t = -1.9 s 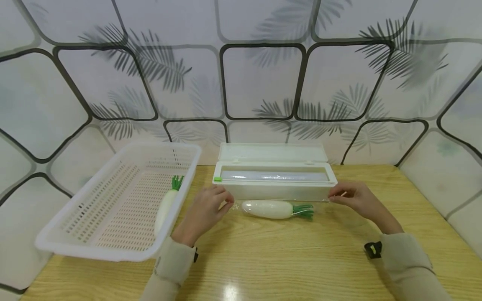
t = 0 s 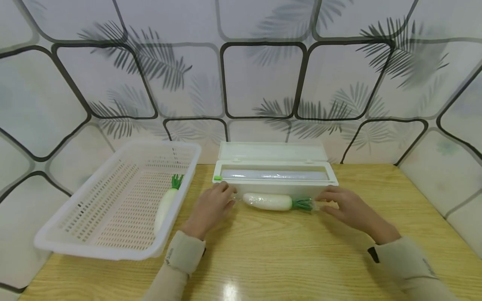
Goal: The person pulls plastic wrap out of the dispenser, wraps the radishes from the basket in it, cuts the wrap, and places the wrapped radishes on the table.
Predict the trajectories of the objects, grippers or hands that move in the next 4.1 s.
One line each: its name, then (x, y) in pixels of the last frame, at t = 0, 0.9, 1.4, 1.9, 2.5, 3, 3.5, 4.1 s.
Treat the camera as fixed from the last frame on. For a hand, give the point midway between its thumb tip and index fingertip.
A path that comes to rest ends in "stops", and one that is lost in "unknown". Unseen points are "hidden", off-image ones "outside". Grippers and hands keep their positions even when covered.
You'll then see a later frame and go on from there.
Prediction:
white radish with green top: (273, 202) (274, 202) (275, 202) (275, 208) (276, 207) (275, 206) (275, 202) (297, 206)
left hand: (236, 198) (246, 207) (246, 198) (244, 202) (244, 203) (243, 200) (243, 196) (273, 212)
right hand: (316, 205) (309, 206) (309, 202) (314, 205) (317, 204) (314, 205) (313, 204) (330, 195)

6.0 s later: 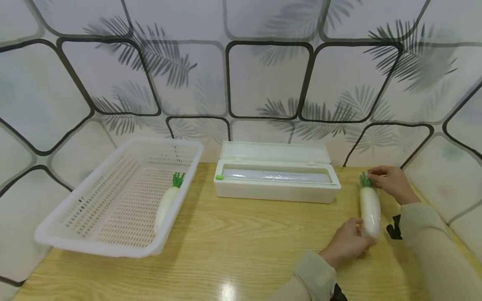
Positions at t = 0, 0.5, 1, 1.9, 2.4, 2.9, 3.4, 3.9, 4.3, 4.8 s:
right hand: (366, 173) (365, 173) (361, 179) (371, 167) (358, 171) (340, 174) (329, 179) (324, 184) stops

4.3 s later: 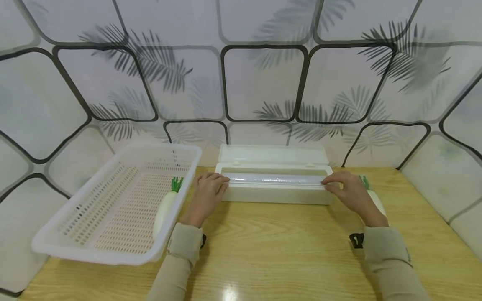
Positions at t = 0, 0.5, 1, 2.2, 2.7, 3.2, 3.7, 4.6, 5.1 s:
clear plastic wrap sheet: hidden (275, 179) (275, 177) (275, 177) (274, 178) (262, 176) (261, 176) (275, 176) (278, 174)
left hand: (229, 183) (230, 180) (229, 177) (235, 176) (234, 176) (235, 173) (234, 173) (234, 172) (231, 169)
right hand: (323, 184) (322, 182) (323, 175) (320, 175) (310, 180) (273, 177) (280, 176) (317, 176) (324, 171)

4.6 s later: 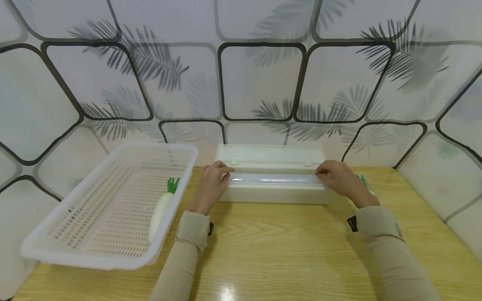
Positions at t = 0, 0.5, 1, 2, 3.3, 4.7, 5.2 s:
clear plastic wrap sheet: (273, 176) (276, 174) (272, 173) (273, 171) (274, 167) (279, 162) (280, 166)
left hand: (232, 172) (229, 169) (229, 169) (226, 157) (223, 148) (217, 138) (214, 150)
right hand: (316, 176) (322, 171) (321, 165) (328, 157) (336, 148) (356, 136) (367, 147)

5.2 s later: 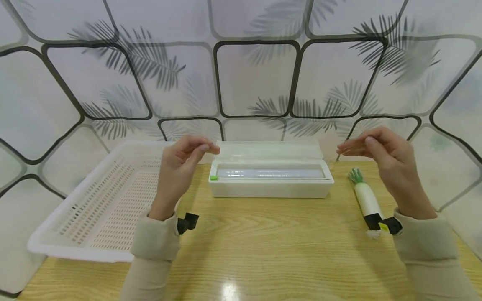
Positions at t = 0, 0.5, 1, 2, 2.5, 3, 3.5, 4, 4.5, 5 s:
clear plastic wrap sheet: (275, 161) (279, 176) (278, 198) (275, 222) (275, 222) (274, 223) (275, 223) (274, 224) stops
left hand: (211, 147) (210, 180) (212, 218) (221, 267) (222, 269) (221, 270) (219, 273) (214, 286) (205, 274) (181, 213)
right hand: (358, 141) (364, 171) (362, 207) (340, 258) (329, 266) (328, 261) (331, 272) (330, 282) (332, 294) (332, 294)

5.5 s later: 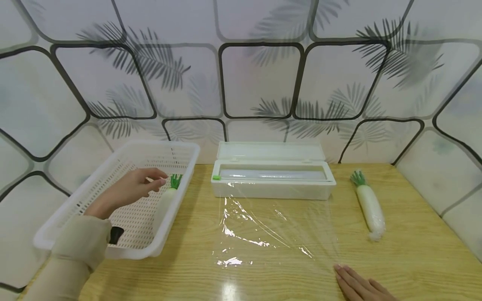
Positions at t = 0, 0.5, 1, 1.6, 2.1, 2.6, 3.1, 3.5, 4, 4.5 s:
white radish with green top: (165, 207) (165, 207) (165, 207) (165, 207) (165, 208) (156, 196) (156, 189) (161, 186) (177, 186) (195, 185)
left hand: (168, 181) (163, 184) (165, 194) (170, 195) (173, 198) (164, 184) (164, 175) (168, 172) (186, 173) (204, 173)

